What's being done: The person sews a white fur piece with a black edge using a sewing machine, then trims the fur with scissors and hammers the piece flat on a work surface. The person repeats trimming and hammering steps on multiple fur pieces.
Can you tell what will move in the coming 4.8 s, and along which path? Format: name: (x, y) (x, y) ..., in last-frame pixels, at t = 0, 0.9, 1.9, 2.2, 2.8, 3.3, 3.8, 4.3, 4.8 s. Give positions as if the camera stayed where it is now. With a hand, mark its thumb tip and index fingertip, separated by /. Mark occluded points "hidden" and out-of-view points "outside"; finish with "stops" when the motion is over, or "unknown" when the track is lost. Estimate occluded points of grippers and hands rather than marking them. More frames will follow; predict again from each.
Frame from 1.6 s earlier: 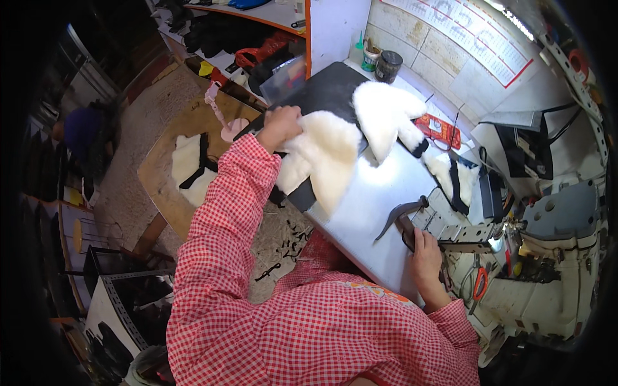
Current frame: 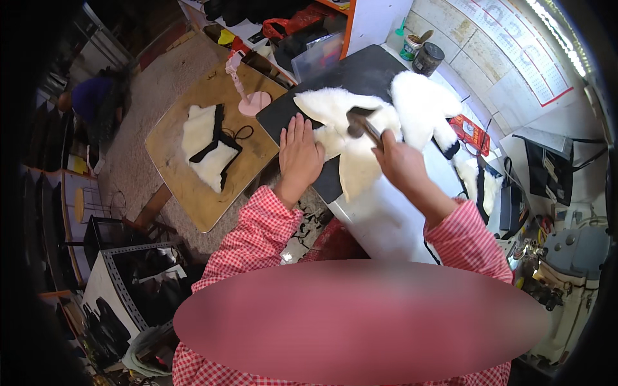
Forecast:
white fur piece with black leather backing: (348, 135) (348, 135) (340, 127) (359, 168) (389, 177) (396, 190) (397, 188) (408, 192) (406, 193)
wooden-handled hammer: (372, 133) (349, 112) (467, 273) (463, 247) stops
large orange-handled scissors: (485, 285) (485, 285) (485, 285) (485, 285) (474, 305) (446, 248) (447, 243) (449, 248) (443, 247)
left hand: (316, 144)/(307, 122) (309, 138)/(295, 117) (307, 138)/(298, 120) (330, 164)/(335, 166) (364, 171)/(372, 159) (352, 183)/(369, 165) (350, 188)/(363, 164) (358, 197)/(369, 169) (360, 196)/(372, 171)
right hand: (370, 149)/(384, 142) (345, 136)/(359, 128) (412, 248)/(425, 241) (472, 298)/(485, 286) (458, 309)/(480, 300) (440, 256)/(449, 242) (448, 248)/(453, 232) (449, 256)/(456, 240) (440, 261)/(447, 243)

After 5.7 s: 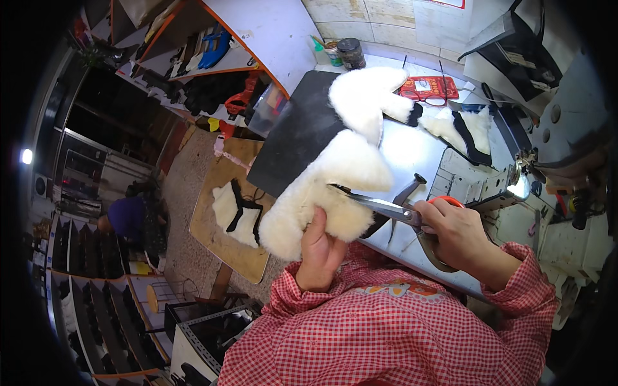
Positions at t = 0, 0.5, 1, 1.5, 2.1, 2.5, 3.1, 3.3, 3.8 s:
white fur piece with black leather backing: (321, 193) (320, 193) (320, 199) (318, 190) (288, 148) (311, 149) (314, 146) (326, 186) (326, 186)
large orange-handled scissors: (409, 216) (406, 217) (410, 216) (403, 242) (444, 243) (455, 244) (485, 261) (512, 263) (524, 264)
left hand: (314, 207)/(327, 186) (315, 208)/(328, 187) (333, 205)/(335, 181) (309, 183)/(337, 163) (300, 168)/(293, 142) (278, 159)/(265, 143) (317, 151)/(306, 129) (358, 110)/(343, 86) (347, 97)/(338, 95)
right hand: (426, 230)/(419, 209) (426, 231)/(419, 210) (427, 236)/(419, 210) (416, 259)/(415, 230) (442, 261)/(447, 237) (456, 266)/(463, 245) (479, 282)/(493, 263) (499, 281)/(518, 265) (508, 283)/(528, 268)

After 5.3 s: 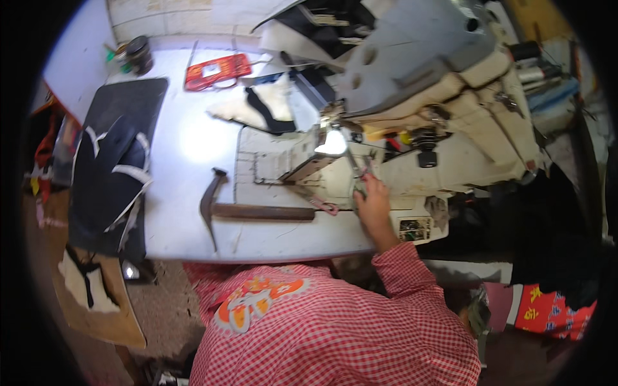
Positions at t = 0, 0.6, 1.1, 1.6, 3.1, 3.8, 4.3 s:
wooden-handled hammer: (251, 211) (251, 211) (251, 211) (251, 211) (251, 211) (348, 224) (365, 175)
left hand: (60, 242)/(53, 222) (128, 253)/(123, 240) (108, 258)/(104, 238) unknown
right hand: (357, 193)/(367, 176) (333, 213)/(335, 198) (343, 166)/(344, 162) (347, 131)/(344, 123) (313, 202)/(314, 192) (361, 237)/(361, 220) (363, 188)/(366, 169)

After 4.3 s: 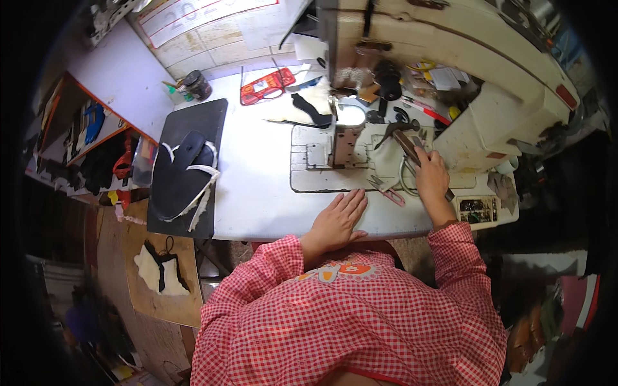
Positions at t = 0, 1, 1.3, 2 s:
white fur piece with black leather backing: (183, 178) (183, 178) (189, 177) (186, 126)
left hand: (363, 233)/(364, 198) (166, 235)/(148, 231) (173, 201)/(156, 205) (156, 139)/(142, 136)
right hand: (418, 169)/(417, 150) (382, 187)/(380, 172) (357, 213)/(351, 199) (349, 214)/(343, 200)

